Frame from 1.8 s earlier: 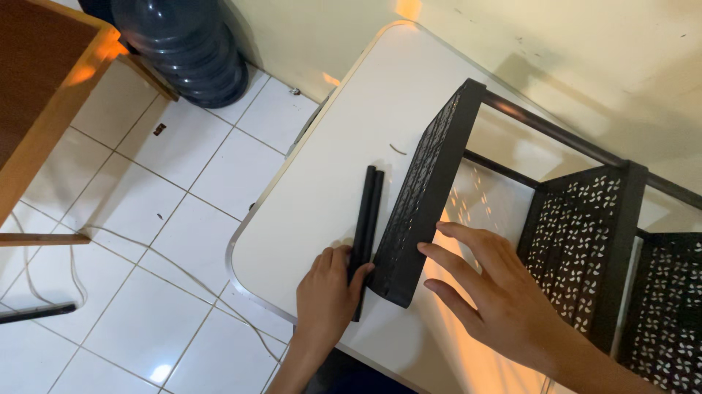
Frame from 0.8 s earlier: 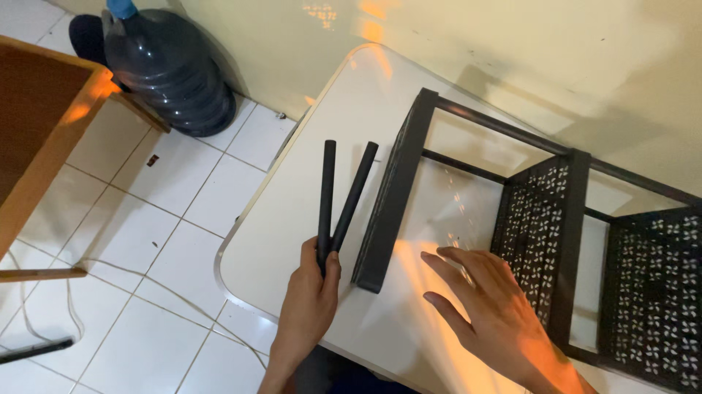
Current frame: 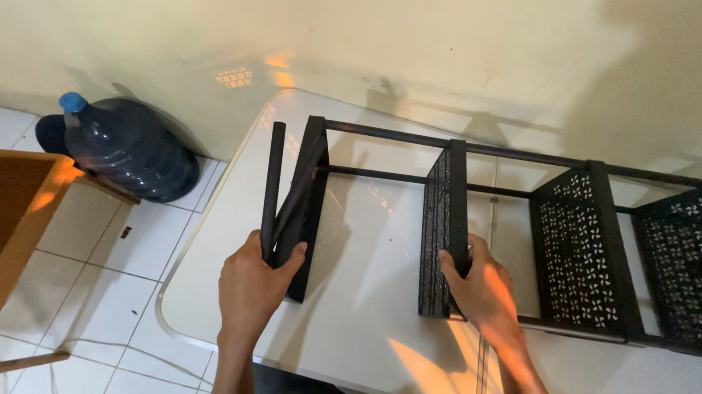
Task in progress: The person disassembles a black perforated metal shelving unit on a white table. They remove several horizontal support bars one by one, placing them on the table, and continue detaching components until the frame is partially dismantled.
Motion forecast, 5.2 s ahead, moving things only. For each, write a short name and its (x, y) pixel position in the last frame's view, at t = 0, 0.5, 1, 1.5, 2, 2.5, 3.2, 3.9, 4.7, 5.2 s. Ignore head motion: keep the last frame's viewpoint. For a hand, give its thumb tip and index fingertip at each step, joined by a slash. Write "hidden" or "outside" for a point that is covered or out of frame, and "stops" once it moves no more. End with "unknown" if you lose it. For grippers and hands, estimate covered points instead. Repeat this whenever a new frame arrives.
pair of black support bars: (276, 213) (276, 262) (268, 297) (276, 301) (260, 304) (235, 292) (261, 256) (292, 254) (285, 252) (280, 262)
black perforated shelving unit: (505, 230) (517, 231) (532, 232) (521, 238) (523, 250) (512, 260) (507, 272) (409, 235) (409, 235) (463, 241)
left hand: (303, 247)/(274, 266) (309, 272)/(284, 272) (304, 290)/(285, 288) (306, 290)/(284, 279) (288, 298)/(267, 295) (257, 295)/(270, 296) (274, 277)/(275, 294) (295, 282)/(278, 273) (267, 274)/(266, 268) (286, 270)/(268, 232)
right hand: (442, 255)/(461, 242) (449, 269)/(473, 254) (461, 189)/(487, 149) (475, 163)/(485, 151) (455, 212)/(472, 193) (490, 283)/(481, 275) (379, 315)/(381, 290) (294, 347)/(285, 326) (325, 329)/(318, 315) (345, 282)/(347, 260)

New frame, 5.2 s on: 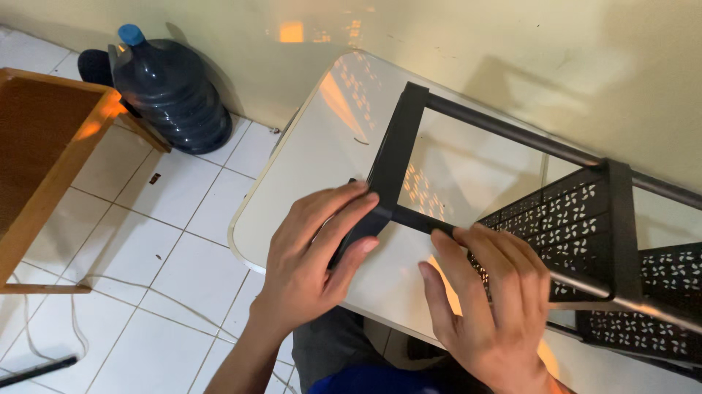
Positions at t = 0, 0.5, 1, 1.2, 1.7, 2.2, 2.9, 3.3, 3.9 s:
left hand: (375, 242)/(369, 201) (388, 242)/(390, 199) (390, 252)/(390, 207) (388, 251)/(390, 208) (387, 247)/(385, 205) (388, 250)/(387, 206) (393, 249)/(394, 200) (393, 247)/(392, 201) (392, 243)/(391, 200)
right hand: (429, 261)/(445, 239) (409, 230)/(441, 239) (408, 258)/(431, 243) (405, 261)/(431, 254) (411, 234)/(429, 226) (405, 255)/(427, 241) (430, 233)/(436, 225) (429, 245)/(432, 243) (407, 257)/(436, 265)

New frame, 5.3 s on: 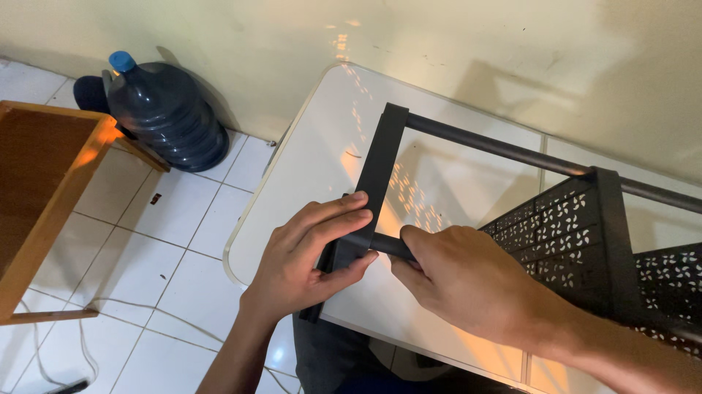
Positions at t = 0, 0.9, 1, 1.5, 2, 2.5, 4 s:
right hand: (391, 270)/(426, 269) (405, 267)/(426, 255) (405, 268)/(428, 257) (398, 271)/(421, 263) (406, 244)/(437, 255) (406, 270)/(424, 254) (409, 272)/(430, 254)

